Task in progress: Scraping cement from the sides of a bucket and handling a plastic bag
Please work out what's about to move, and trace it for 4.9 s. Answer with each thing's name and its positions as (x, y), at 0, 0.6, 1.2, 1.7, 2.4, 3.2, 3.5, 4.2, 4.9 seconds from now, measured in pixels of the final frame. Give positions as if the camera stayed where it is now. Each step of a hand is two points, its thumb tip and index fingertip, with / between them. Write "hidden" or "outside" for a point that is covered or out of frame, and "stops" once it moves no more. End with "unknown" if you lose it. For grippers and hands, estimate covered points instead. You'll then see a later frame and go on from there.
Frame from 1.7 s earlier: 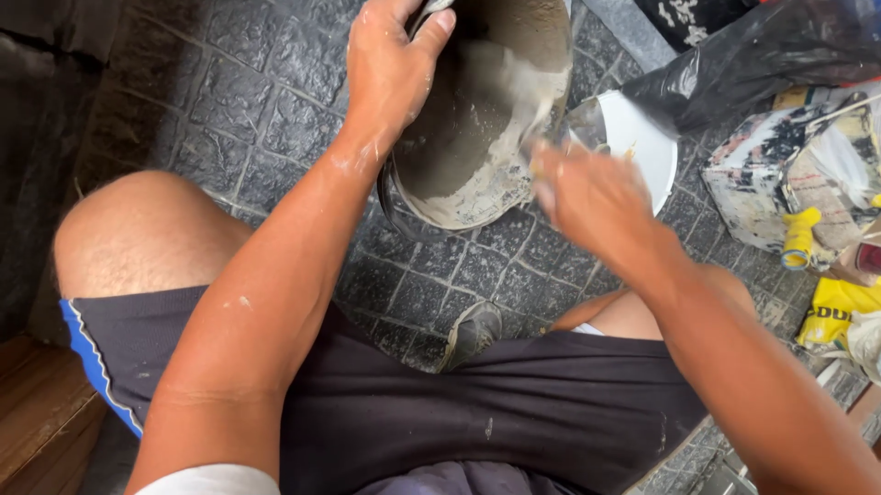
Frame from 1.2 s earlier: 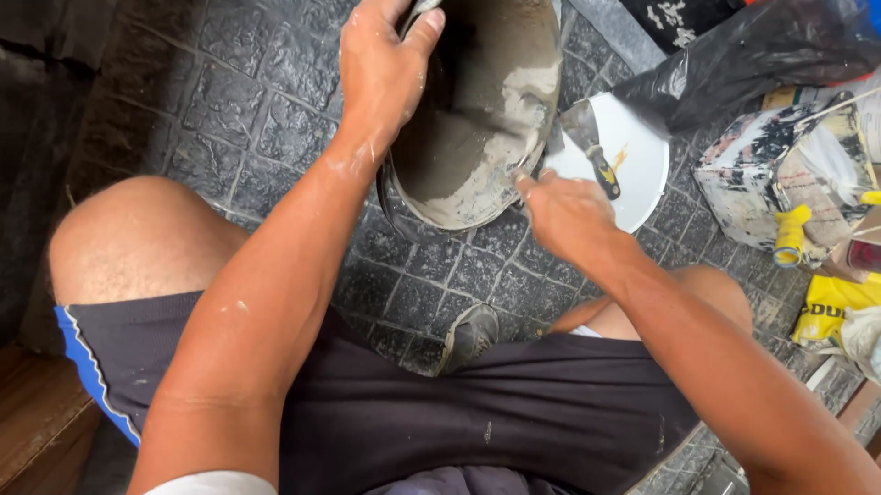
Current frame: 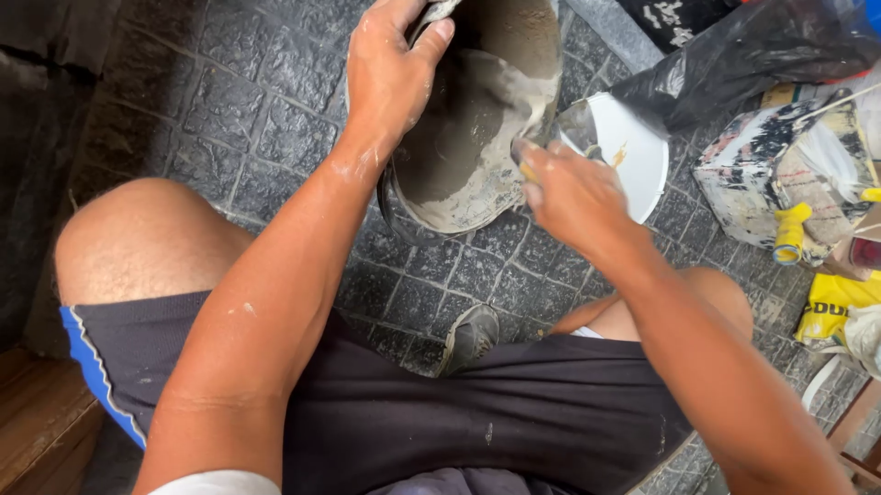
cement-coated bucket: (471, 107) (459, 101) (473, 108) (478, 115) (472, 119) (490, 120) stops
wooden-handled trowel: (526, 121) (524, 137) (505, 143) (475, 160) (530, 152) (538, 159) (493, 185) (509, 177) (544, 144)
left hand: (442, 28)/(439, 7) (415, 9)/outside (422, 16)/(428, 3) (432, 5)/(409, 36) (434, 8)/(424, 13) (474, 20)/(480, 11) (470, 10)/(467, 12) (490, 19)/(490, 13) (488, 16)/(481, 13)
right hand: (531, 185)/(516, 151) (521, 208)/(522, 173) (504, 226)/(498, 171) (530, 241)/(480, 205) (559, 215)/(529, 195) (548, 223)/(526, 178) (502, 232)/(495, 207) (516, 210)/(513, 188) (558, 193)/(556, 184)

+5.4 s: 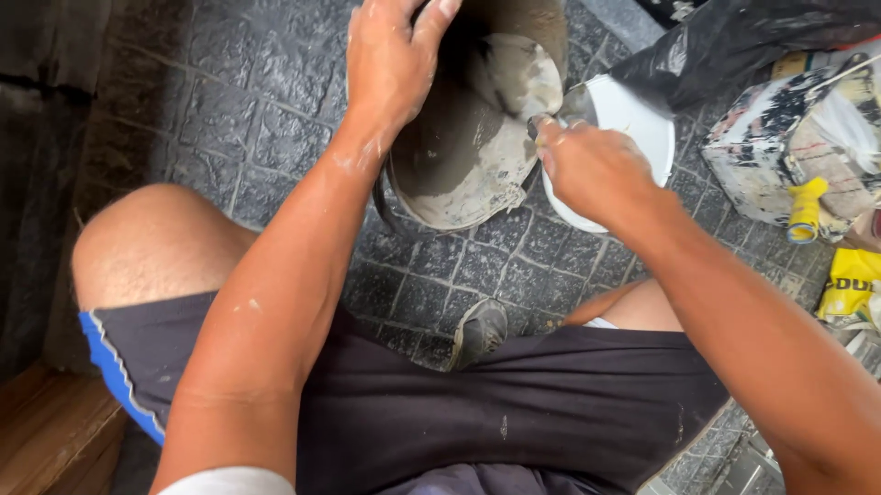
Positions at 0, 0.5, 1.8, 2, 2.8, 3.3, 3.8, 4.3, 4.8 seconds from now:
cement-coated bucket: (471, 103) (462, 98) (449, 108) (445, 101) (454, 103) (453, 103) (448, 99) (455, 101) (447, 101)
wooden-handled trowel: (527, 99) (477, 161) (507, 112) (463, 162) (460, 170) (507, 128) (499, 67) (450, 165) (481, 160)
left hand: outside/(444, 3) (410, 2)/outside (377, 5)/(383, 13) (373, 2)/(377, 0) (385, 8)/(386, 21) (375, 10)/(369, 38) (374, 5)/(377, 16) (385, 5)/(390, 4) (377, 7)/(374, 29)
right hand: (557, 152)/(542, 123) (504, 180)/(490, 162) (537, 173)/(519, 156) (485, 204)/(483, 190) (479, 206)/(472, 183) (523, 185)/(513, 179) (514, 136)/(505, 107) (466, 189)/(460, 166) (492, 209)/(493, 195)

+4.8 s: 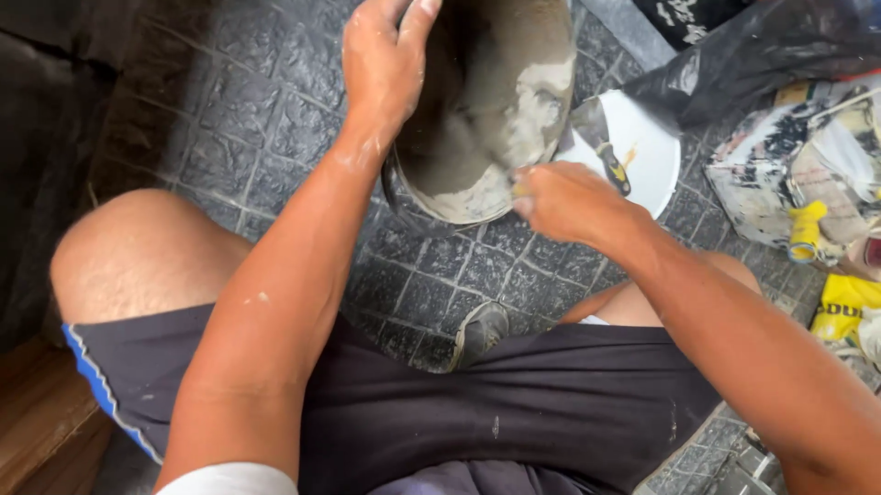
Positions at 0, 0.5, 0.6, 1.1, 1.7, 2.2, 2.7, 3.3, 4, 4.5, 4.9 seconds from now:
cement-coated bucket: (479, 99) (481, 99) (481, 102) (486, 101) (447, 81) (450, 92) stops
wooden-handled trowel: (507, 158) (549, 82) (540, 130) (524, 85) (526, 117) (504, 135) stops
black plastic bag of pigment: (750, 62) (750, 62) (750, 62) (750, 62) (750, 62) (750, 62) (750, 62) (756, 59) outside (745, 25) (645, 85)
left hand: outside/(422, 21) outside outside/(438, 2) (440, 1)/(439, 7) (325, 16)/(332, 3) (286, 35)/(249, 21) outside (544, 51)/(528, 17) (776, 120)/outside (750, 151)/(693, 62) (707, 169)/(672, 127)
right hand: (519, 205)/(518, 192) (547, 143)/(542, 121) (535, 181)/(532, 159) (543, 147)/(537, 110) (570, 152)/(555, 115) (568, 170)/(561, 150) outside (836, 66)/(857, 59) outside outside outside

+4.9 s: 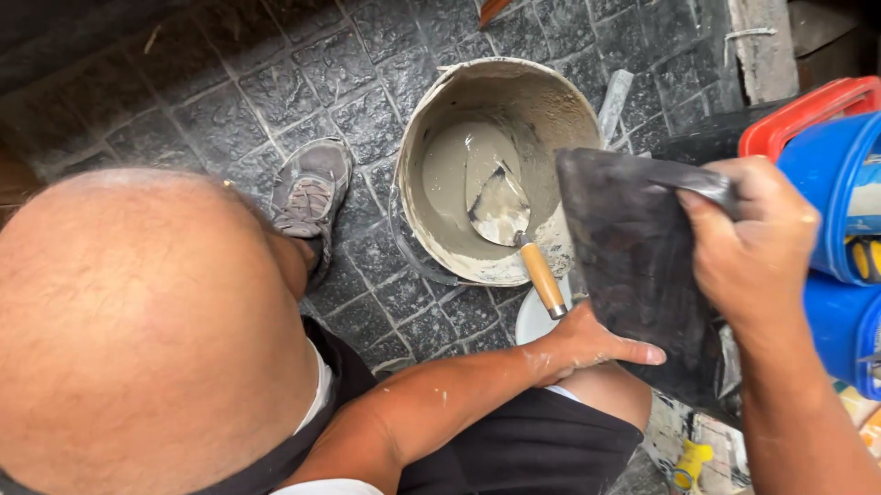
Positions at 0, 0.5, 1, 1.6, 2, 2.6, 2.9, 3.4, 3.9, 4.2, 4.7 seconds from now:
black plastic bag of pigment: (647, 268) (623, 252) (598, 248) (590, 246) (583, 244) (619, 255) (631, 265) (643, 275) (634, 279) (660, 277) (835, 334)
left hand: (660, 357)/(648, 312) (664, 339)/(646, 291) (657, 326)/(643, 292) (655, 327)/(641, 288) (656, 330)/(645, 279) (656, 339)/(637, 307) (663, 347)/(642, 314) (669, 364)/(617, 316) (661, 366)/(630, 325) (658, 357)/(638, 301) (730, 378)/(715, 293)
right hand: (691, 182)/(699, 184) (639, 158)/(645, 166) (592, 161)/(599, 161) (586, 160)/(592, 161) (584, 169)/(592, 174) (652, 164)/(660, 166) (675, 173)/(683, 177) (702, 189)/(710, 186) (702, 212)/(709, 216) (759, 253)/(775, 254) outside

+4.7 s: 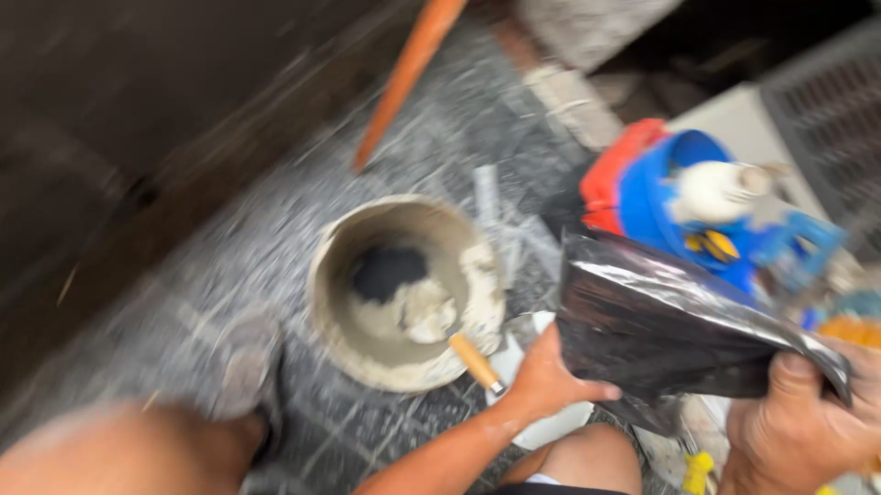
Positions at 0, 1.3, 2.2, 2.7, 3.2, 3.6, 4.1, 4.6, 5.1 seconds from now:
cement-coated bucket: (407, 293) (407, 293) (407, 293) (407, 293) (413, 290) (407, 289) (405, 295) (412, 296) (425, 300)
wooden-handled trowel: (449, 334) (449, 334) (449, 334) (449, 334) (449, 334) (439, 332) (437, 324) (442, 340) (478, 317)
black plastic bag of pigment: (668, 323) (734, 385) (640, 370) (610, 345) (602, 373) (603, 344) stops
left hand: (617, 391)/(587, 319) (723, 338)/(718, 339) (520, 298)/(531, 267) (419, 298)/(427, 283) (329, 284)/(309, 270) (319, 287)/(306, 256) (352, 278)/(356, 230) (345, 280)/(376, 230) (358, 286)/(397, 237)
right hand: (792, 344)/(805, 353) (745, 439)/(749, 448) (671, 389)/(681, 396) (571, 261)/(586, 249) (581, 358)/(582, 333) (451, 377)/(470, 341) (433, 370)/(440, 355) (434, 387)/(438, 361) (477, 386)/(469, 347)

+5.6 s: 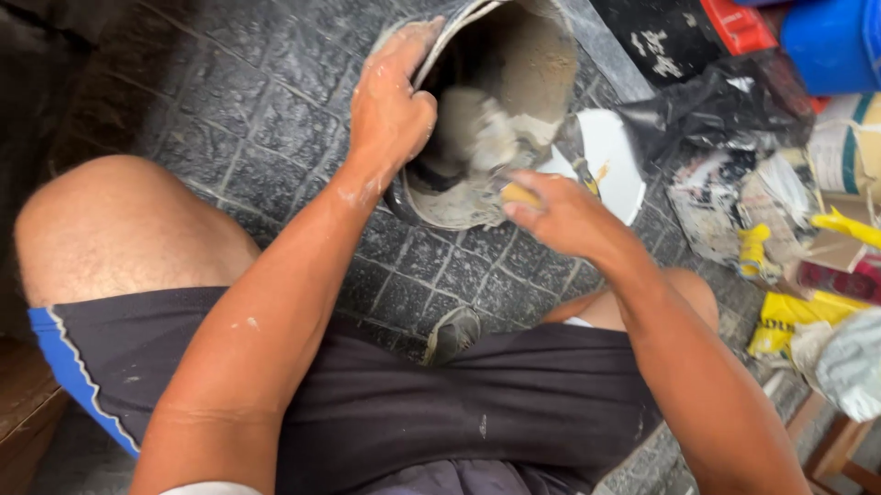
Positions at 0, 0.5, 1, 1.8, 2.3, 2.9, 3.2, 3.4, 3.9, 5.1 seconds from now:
cement-coated bucket: (482, 110) (489, 116) (491, 114) (495, 115) (495, 113) stops
wooden-handled trowel: (493, 158) (515, 174) (544, 102) (537, 114) (482, 175) (513, 172) (493, 146) (554, 104) (487, 165) (493, 183)
left hand: (409, 105)/(442, 23) (415, 102)/(446, 25) (412, 106)/(449, 30) (412, 100)/(445, 26) (420, 106)/(454, 29) (415, 102)/(443, 23) (415, 106)/(451, 28) (418, 105)/(456, 34) (415, 101)/(451, 22) (413, 107)/(446, 27)
right hand: (509, 208)/(504, 171) (507, 225)/(515, 197) (560, 163)/(557, 148) (542, 169)/(545, 139) (505, 208)/(489, 178) (519, 228)/(511, 197) (523, 192)/(506, 151) (561, 178)/(546, 147) (508, 198)/(496, 164) (506, 222)/(496, 199)

